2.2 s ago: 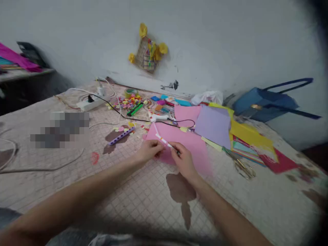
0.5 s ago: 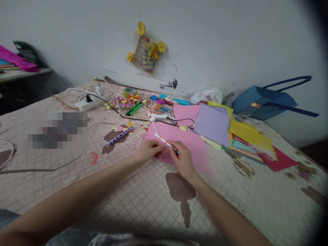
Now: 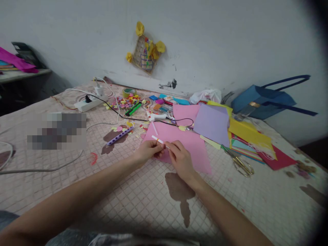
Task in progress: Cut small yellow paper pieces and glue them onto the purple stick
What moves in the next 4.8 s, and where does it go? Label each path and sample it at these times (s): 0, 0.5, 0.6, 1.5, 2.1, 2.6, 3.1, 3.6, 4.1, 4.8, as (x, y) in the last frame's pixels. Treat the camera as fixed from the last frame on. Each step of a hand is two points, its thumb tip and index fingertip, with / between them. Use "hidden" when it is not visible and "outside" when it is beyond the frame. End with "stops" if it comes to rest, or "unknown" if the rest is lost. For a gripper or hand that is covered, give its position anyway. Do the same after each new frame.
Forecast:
left hand: (167, 146)/(164, 151) (165, 139)/(164, 148) (165, 140)/(164, 147) (165, 142)/(164, 147) (168, 144)/(165, 148) (165, 137)/(164, 147) (165, 139)/(163, 148) (168, 144)/(163, 149) (167, 142)/(162, 148) (164, 139)/(160, 144)
right hand: (171, 150)/(163, 143) (168, 152)/(162, 144) (170, 149)/(166, 140) (169, 151)/(165, 142) (170, 150)/(169, 149) (169, 148)/(170, 151) (167, 148)/(169, 152) (167, 149)/(169, 152) (167, 149)/(167, 152) (169, 147)/(170, 153)

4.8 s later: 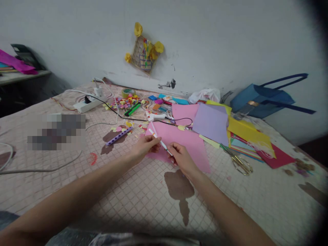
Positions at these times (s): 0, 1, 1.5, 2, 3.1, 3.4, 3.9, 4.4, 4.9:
white pen: (161, 143) (160, 144) (160, 143) (160, 143) (164, 143) (197, 138) (199, 140) stops
curled pink paper strip: (157, 137) (157, 139) (156, 138) (156, 138) (152, 133) (156, 141) (155, 150) (158, 149) (161, 149)
left hand: (163, 138)/(159, 144) (164, 141)/(159, 144) (160, 137)/(156, 141) (161, 140)/(156, 143) (155, 133)/(151, 135) (160, 142)/(158, 142) (158, 134)/(164, 142) (158, 134)/(164, 143) (158, 136)/(165, 145)
right hand: (167, 146)/(169, 152) (164, 149)/(165, 154) (165, 148)/(164, 153) (165, 149)/(165, 153) (173, 150)/(173, 154) (200, 141)/(201, 143) (187, 138)/(184, 135) (161, 154)/(156, 153) (164, 149)/(163, 151)

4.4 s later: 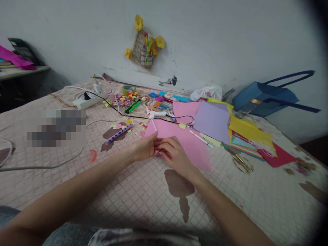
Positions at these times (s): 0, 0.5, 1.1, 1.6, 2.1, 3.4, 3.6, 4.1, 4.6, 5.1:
curled pink paper strip: (158, 147) (161, 146) (165, 121) (173, 114) (173, 103) (149, 131) (145, 136) (136, 132) (134, 130) (134, 130)
purple paper stick with dark dots: (119, 133) (119, 133) (119, 133) (119, 133) (119, 133) (126, 126) (128, 127) (124, 135) stops
left hand: (158, 132)/(164, 141) (159, 134)/(166, 142) (154, 128)/(158, 132) (154, 136)/(156, 137) (142, 145)/(144, 148) (127, 131)/(127, 129) (129, 134)/(128, 134) (131, 125)/(133, 127) (133, 127)/(133, 127) (132, 125)/(133, 125)
right hand: (161, 152)/(156, 151) (164, 147)/(163, 149) (173, 117)/(174, 119) (181, 103)/(182, 104) (183, 87)/(185, 89) (154, 121)/(156, 123) (144, 125)/(146, 126) (135, 124)/(140, 123) (136, 121)/(140, 121) (133, 121)/(138, 121)

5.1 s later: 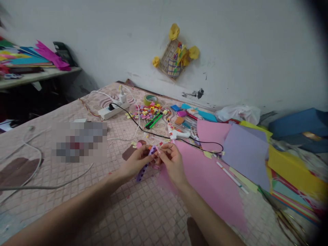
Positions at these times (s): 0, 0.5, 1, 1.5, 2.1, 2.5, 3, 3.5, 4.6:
left hand: (157, 154)/(157, 152) (154, 153)/(155, 152) (154, 152)/(156, 149) (153, 153)/(152, 150) (152, 153)/(149, 151) (153, 152)/(149, 152) stops

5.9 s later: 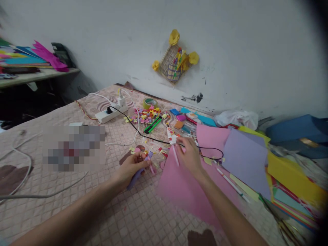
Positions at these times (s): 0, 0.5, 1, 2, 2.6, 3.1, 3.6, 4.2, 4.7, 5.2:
purple paper stick with dark dots: (139, 172) (139, 171) (138, 169) (144, 159) (145, 159) (145, 159) (145, 158) (138, 172) (139, 175) (140, 174)
white hot glue gun: (174, 139) (172, 137) (183, 134) (172, 152) (171, 153) (173, 153) (175, 150) (176, 134) (177, 133) (170, 143)
right hand: (177, 146)/(174, 142) (182, 139)/(175, 131) (184, 143)/(182, 139) (176, 159)/(179, 159) (175, 159)/(179, 160) (176, 159)/(181, 161) (178, 156)/(179, 157) (178, 140)/(177, 136) (178, 138)/(178, 135) (183, 146)/(179, 138)

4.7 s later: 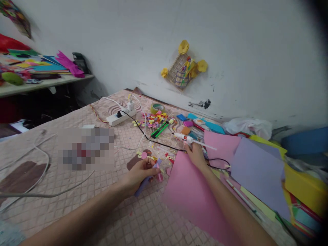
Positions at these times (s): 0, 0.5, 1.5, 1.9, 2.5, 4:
curled pink paper strip: (160, 174) (160, 174) (161, 180) stops
purple paper stick with dark dots: (147, 180) (148, 179) (150, 177) (157, 168) (158, 170) (149, 183)
white hot glue gun: (184, 139) (177, 148) (181, 152) stops
right hand: (186, 144)/(185, 141) (191, 153)/(186, 144) (168, 170)/(167, 176) (166, 168)/(167, 175) (165, 168)/(169, 169) (167, 170)/(163, 162)

